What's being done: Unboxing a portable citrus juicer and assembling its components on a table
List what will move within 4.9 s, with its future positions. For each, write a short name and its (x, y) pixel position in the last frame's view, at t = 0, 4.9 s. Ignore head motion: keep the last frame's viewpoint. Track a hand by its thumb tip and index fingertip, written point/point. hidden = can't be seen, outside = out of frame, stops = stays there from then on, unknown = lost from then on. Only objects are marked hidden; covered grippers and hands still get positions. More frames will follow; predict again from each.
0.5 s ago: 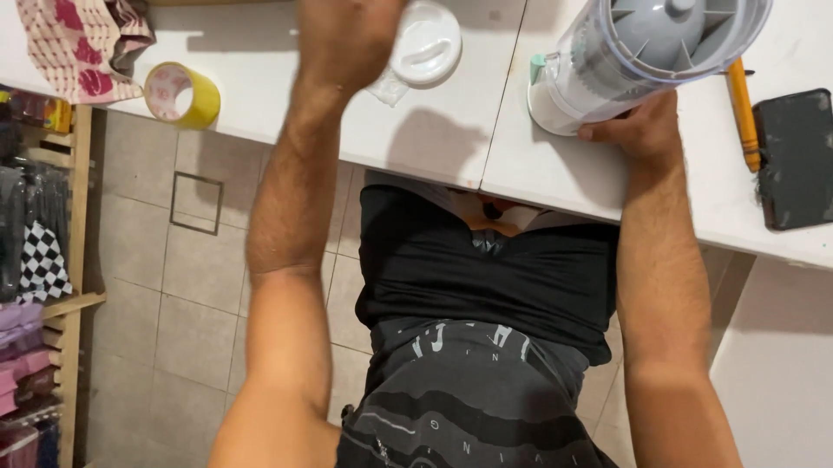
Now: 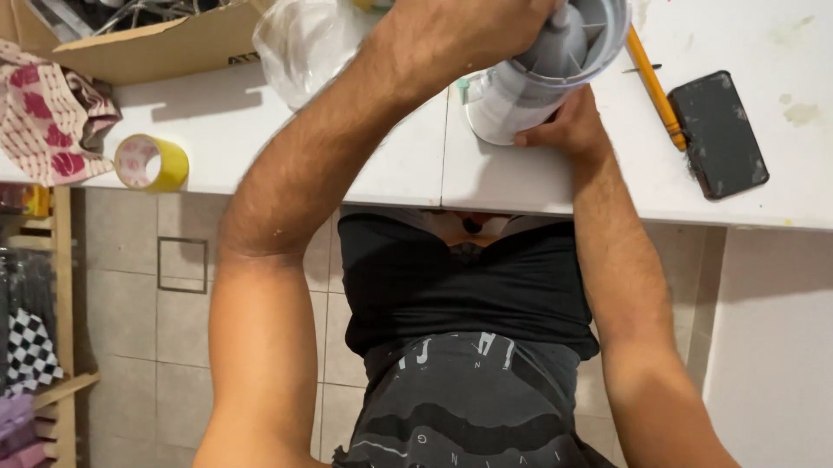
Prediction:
white and grey citrus juicer body: (534, 75) (557, 38)
left hand: (440, 47)/outside (595, 70)/(555, 0)

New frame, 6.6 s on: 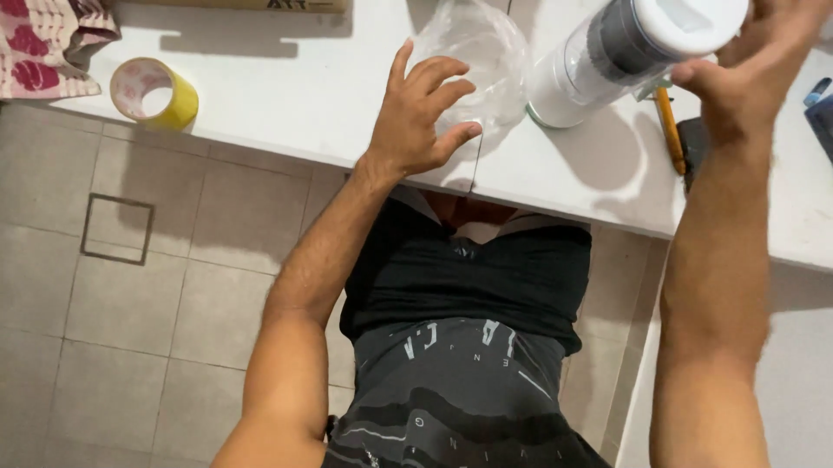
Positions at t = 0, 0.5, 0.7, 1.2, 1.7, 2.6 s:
white and grey citrus juicer body: (612, 50) (614, 46) (662, 43) (518, 27) (510, 67) (495, 85)
round white juicer lid: (702, 10) (699, 14) (813, 4) (667, 14) (553, 22) (516, 28)
clear plastic bag: (475, 62) (475, 56) (467, 59) (467, 60) (468, 62) (501, 115)
left hand: (487, 128)/(472, 87) (451, 108)/(458, 111) (441, 106)/(452, 106) (441, 129)/(462, 124) (490, 106)/(502, 123) (442, 114)/(455, 112)

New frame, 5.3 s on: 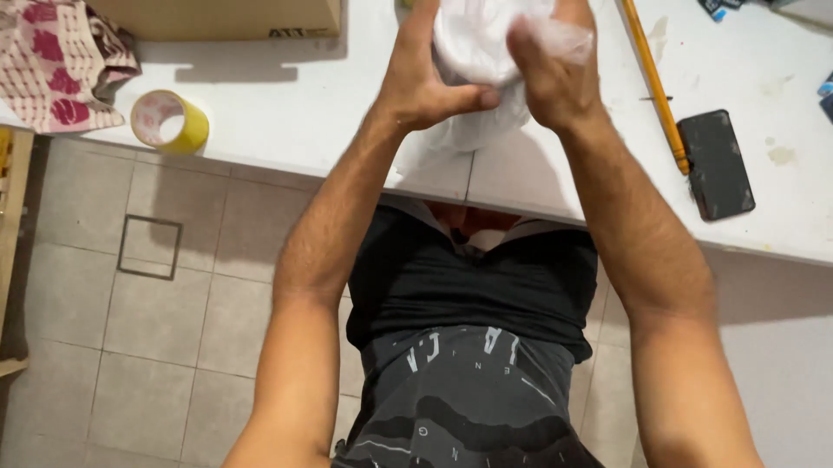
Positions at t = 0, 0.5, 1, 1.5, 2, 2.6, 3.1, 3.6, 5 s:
white and grey citrus juicer body: (482, 94) (479, 117) (479, 117) (475, 119) (488, 125) (480, 139) (480, 139) (472, 129) (630, 49)
round white juicer lid: (479, 36) (488, 60) (488, 60) (478, 57) (494, 84) (485, 85) (476, 87) (492, 68) outside
clear plastic bag: (501, 72) (501, 69) (501, 67) (500, 65) (505, 83) (528, 89) (490, 95) (474, 87) (619, 45)

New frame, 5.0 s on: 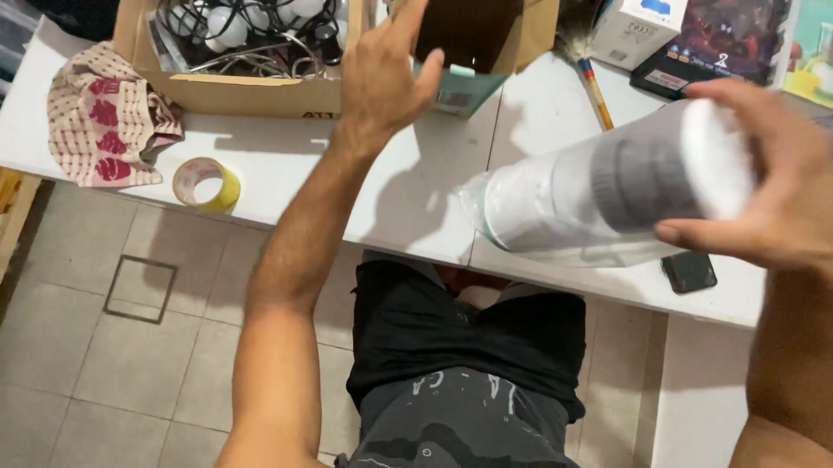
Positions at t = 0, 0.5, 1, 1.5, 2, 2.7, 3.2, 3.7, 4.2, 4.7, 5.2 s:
white and grey citrus juicer body: (605, 189) (562, 169) (512, 147) (454, 122) hidden hidden hidden hidden hidden hidden hidden
round white juicer lid: (718, 159) (658, 139) (585, 114) (494, 84) (451, 97) (474, 91) (474, 91) (474, 91) hidden hidden hidden
clear plastic bag: (599, 202) (569, 172) (528, 130) (467, 68) (446, 92) (475, 97) (475, 97) (475, 97) hidden hidden hidden
teal citrus juicer box: (471, 58) (478, 170) (459, 118) (452, 161) (459, 161) (469, 162) (478, 154) (455, 144) (458, 136) (453, 132) (456, 123)
left hand: (439, 52)/(422, 16) (461, 181)/(437, 115) (457, 211)/(433, 157) (451, 180)/(429, 117) (429, 155)/(409, 97) (446, 118)/(465, 58) (464, 135)/(483, 109) outside (428, 148)/(442, 110) (427, 131)/(440, 108) (435, 131)/(454, 107)

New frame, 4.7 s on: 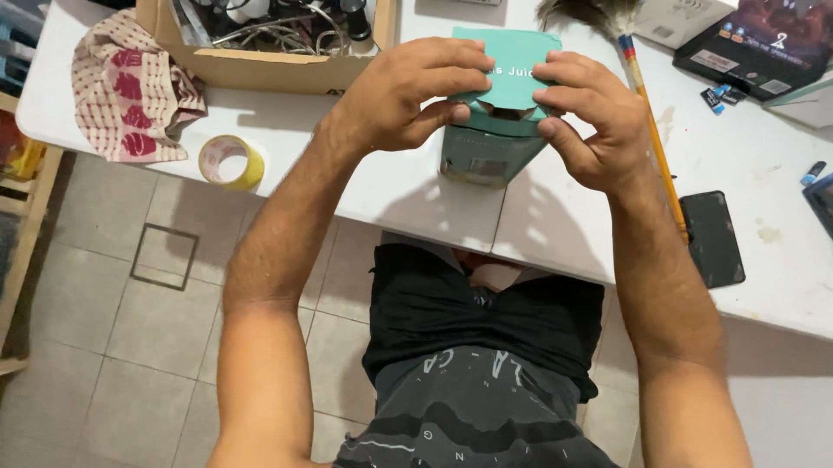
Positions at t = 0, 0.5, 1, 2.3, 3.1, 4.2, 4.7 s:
teal citrus juicer box: (497, 114) (500, 104) (498, 116) (520, 88) stops
left hand: (471, 113)/(484, 88) (475, 112)/(498, 86) (475, 140)/(490, 106) (512, 109)/(507, 106) (507, 109)/(517, 102) (516, 135)/(516, 109) (515, 140)/(517, 107)
right hand: (543, 121)/(540, 97) (533, 116)/(533, 93) (522, 138)/(524, 116) (539, 119)/(537, 121) (533, 128)/(538, 134) (533, 131)/(566, 137) (531, 133)/(569, 137)

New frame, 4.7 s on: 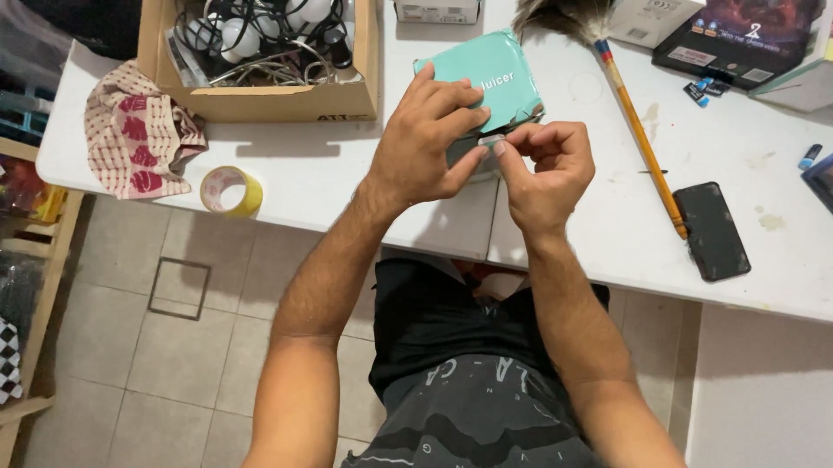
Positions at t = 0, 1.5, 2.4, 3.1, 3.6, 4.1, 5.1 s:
teal citrus juicer box: (484, 104) (480, 109) (558, 18) outside outside outside outside
teal citrus juicer box: (802, 78) (802, 78) (802, 78) (802, 78) (802, 78) outside (780, 211)
left hand: (487, 150)/(484, 119) (475, 161)/(421, 85) (491, 136)/(467, 65) (481, 93)/(469, 60) (486, 96)/(470, 66) (495, 110)/(481, 78) (521, 159)/(512, 120)
right hand: (499, 142)/(534, 143) (501, 151)/(542, 77) (544, 68)/outside outside outside (826, 26)/outside outside

